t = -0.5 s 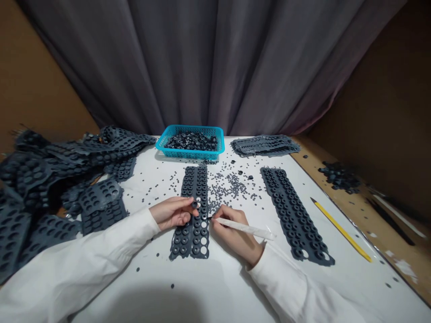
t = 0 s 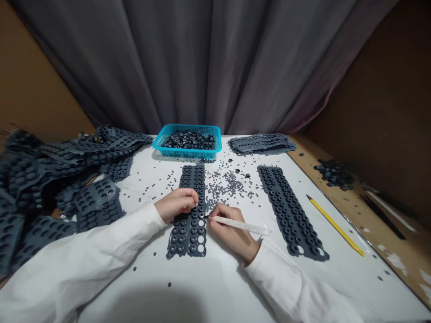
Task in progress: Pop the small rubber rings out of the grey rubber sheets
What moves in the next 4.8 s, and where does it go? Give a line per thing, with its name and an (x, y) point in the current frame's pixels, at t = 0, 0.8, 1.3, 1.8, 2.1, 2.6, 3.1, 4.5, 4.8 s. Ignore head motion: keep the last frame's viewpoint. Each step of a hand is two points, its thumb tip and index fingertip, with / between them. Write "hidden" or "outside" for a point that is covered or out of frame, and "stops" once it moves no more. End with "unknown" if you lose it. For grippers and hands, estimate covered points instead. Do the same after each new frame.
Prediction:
white stick tool: (239, 225) (239, 225) (240, 220) (239, 221) (239, 221) (246, 217) (210, 243) (260, 200) (243, 204)
left hand: (195, 207)/(197, 205) (202, 209)/(202, 211) (195, 186)/(192, 192) (203, 212)/(207, 208) (205, 208)/(206, 212) (197, 200)/(197, 198) (201, 203)/(202, 200) (207, 212)/(209, 208) (205, 214)/(208, 207)
right hand: (214, 219)/(214, 223) (215, 220)/(215, 224) (216, 213)/(215, 215) (215, 214)/(215, 217) (216, 214)/(216, 217) (218, 210)/(218, 210) (216, 223)/(213, 219) (230, 199)/(218, 201) (219, 206)/(219, 209)

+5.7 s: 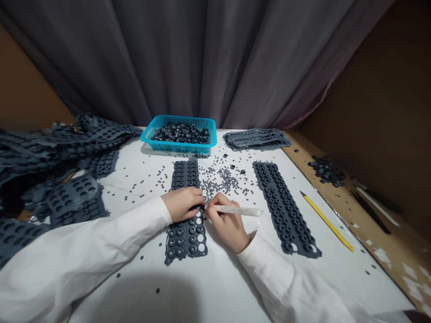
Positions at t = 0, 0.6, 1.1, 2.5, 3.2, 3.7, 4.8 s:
white stick tool: (234, 210) (234, 213) (236, 193) (233, 196) stops
small dark rubber ring: hidden hidden (187, 185) (187, 194) (189, 198) (188, 202) (189, 196)
left hand: (198, 210)/(203, 209) (193, 192)/(193, 192) (186, 182)/(188, 186) (185, 191)/(191, 191) (192, 196)/(195, 196) (190, 196)/(193, 198) (191, 197)/(195, 192)
right hand: (212, 205)/(212, 212) (212, 207)/(212, 212) (214, 193)/(213, 196) (212, 194)/(211, 198) stops

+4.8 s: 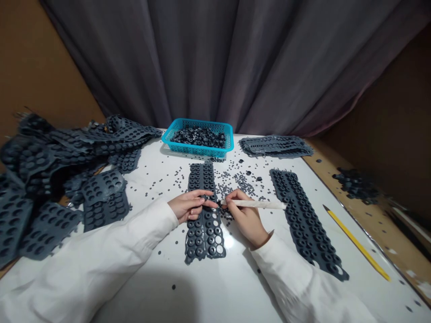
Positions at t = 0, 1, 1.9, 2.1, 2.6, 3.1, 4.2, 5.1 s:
white stick tool: (255, 205) (249, 229) (393, 162) (327, 163) (243, 195) (246, 197) (251, 197) (236, 278)
small dark rubber ring: (206, 198) (217, 203) hidden hidden hidden hidden hidden hidden
left hand: (208, 200)/(211, 195) (221, 201)/(224, 205) (191, 127)/(185, 119) (209, 170)/(211, 168) (211, 205)/(216, 201) (212, 206)/(218, 205) (207, 185)/(208, 188) (210, 208)/(210, 195)
right hand: (228, 200)/(228, 203) (222, 207)/(237, 205) (373, 154)/(367, 154) (302, 153)/(286, 152) (235, 184)/(227, 198) (232, 189)/(227, 203) (238, 186)/(231, 197) (230, 250)/(227, 259)

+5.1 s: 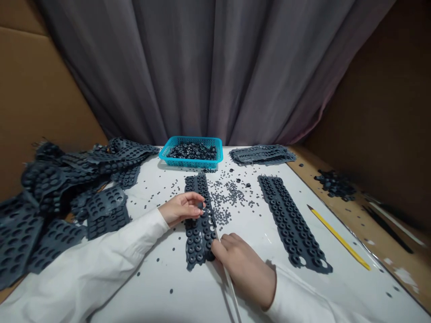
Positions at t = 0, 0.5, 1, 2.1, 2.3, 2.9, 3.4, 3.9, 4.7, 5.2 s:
white stick tool: (228, 276) (245, 247) (247, 205) (241, 212) (240, 214) (242, 201) stops
small dark rubber ring: hidden hidden hidden hidden hidden (195, 197) (204, 202) (208, 208) (207, 206) (211, 212)
left hand: (201, 212)/(201, 201) (201, 198)/(196, 197) (207, 213)/(211, 208) (211, 212)/(212, 213) (206, 196)/(205, 198) (195, 194)/(198, 193) (201, 203)/(207, 197) (207, 202)/(209, 203) (206, 203)/(213, 205) (213, 208)/(218, 209)
right hand: (222, 251)/(219, 260) (221, 230)/(216, 226) (222, 204)/(225, 207) (221, 207)/(224, 213) (220, 208)/(225, 214) (220, 199)/(224, 204) stops

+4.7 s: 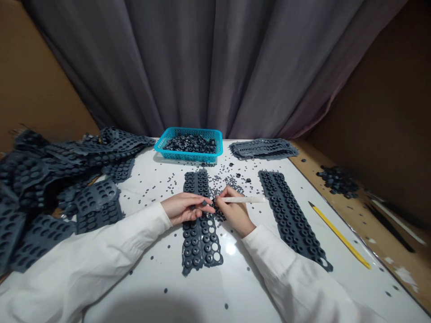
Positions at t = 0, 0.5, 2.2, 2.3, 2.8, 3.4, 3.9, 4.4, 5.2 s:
white stick tool: (239, 200) (240, 200) hidden (245, 198) (239, 197) (237, 200) (239, 200) (242, 200) (239, 191)
left hand: (204, 199)/(211, 202) (211, 205)/(216, 206) (287, 156)/(285, 150) (255, 164)/(255, 164) (205, 201)/(209, 198) (208, 197)/(207, 200) (200, 179)/(197, 179) (201, 187)/(201, 191) (197, 185)/(200, 183)

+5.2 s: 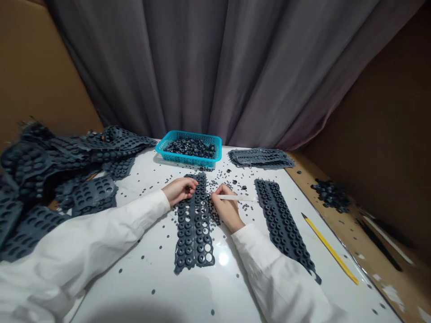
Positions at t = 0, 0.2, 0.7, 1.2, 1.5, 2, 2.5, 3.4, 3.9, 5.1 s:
white stick tool: (234, 197) (232, 199) (231, 201) (234, 197) (233, 196) (230, 199) (230, 198) (230, 200) (229, 199) (230, 183)
left hand: (194, 188)/(197, 186) (201, 198)/(204, 195) (203, 196)/(205, 199) (193, 174)/(196, 173) (197, 176)/(198, 177) (206, 190)/(208, 187) (200, 186)/(207, 183) (204, 187)/(206, 186) (203, 193)/(205, 194) (204, 183)/(205, 182)
right hand: (214, 193)/(217, 197) (214, 195)/(216, 198) (214, 196)/(216, 200) (216, 191)/(218, 195) (214, 190)/(215, 194) (214, 192)/(216, 196) (214, 193)/(216, 196) (214, 192)/(216, 196) (215, 193)/(216, 197) (216, 182)/(219, 185)

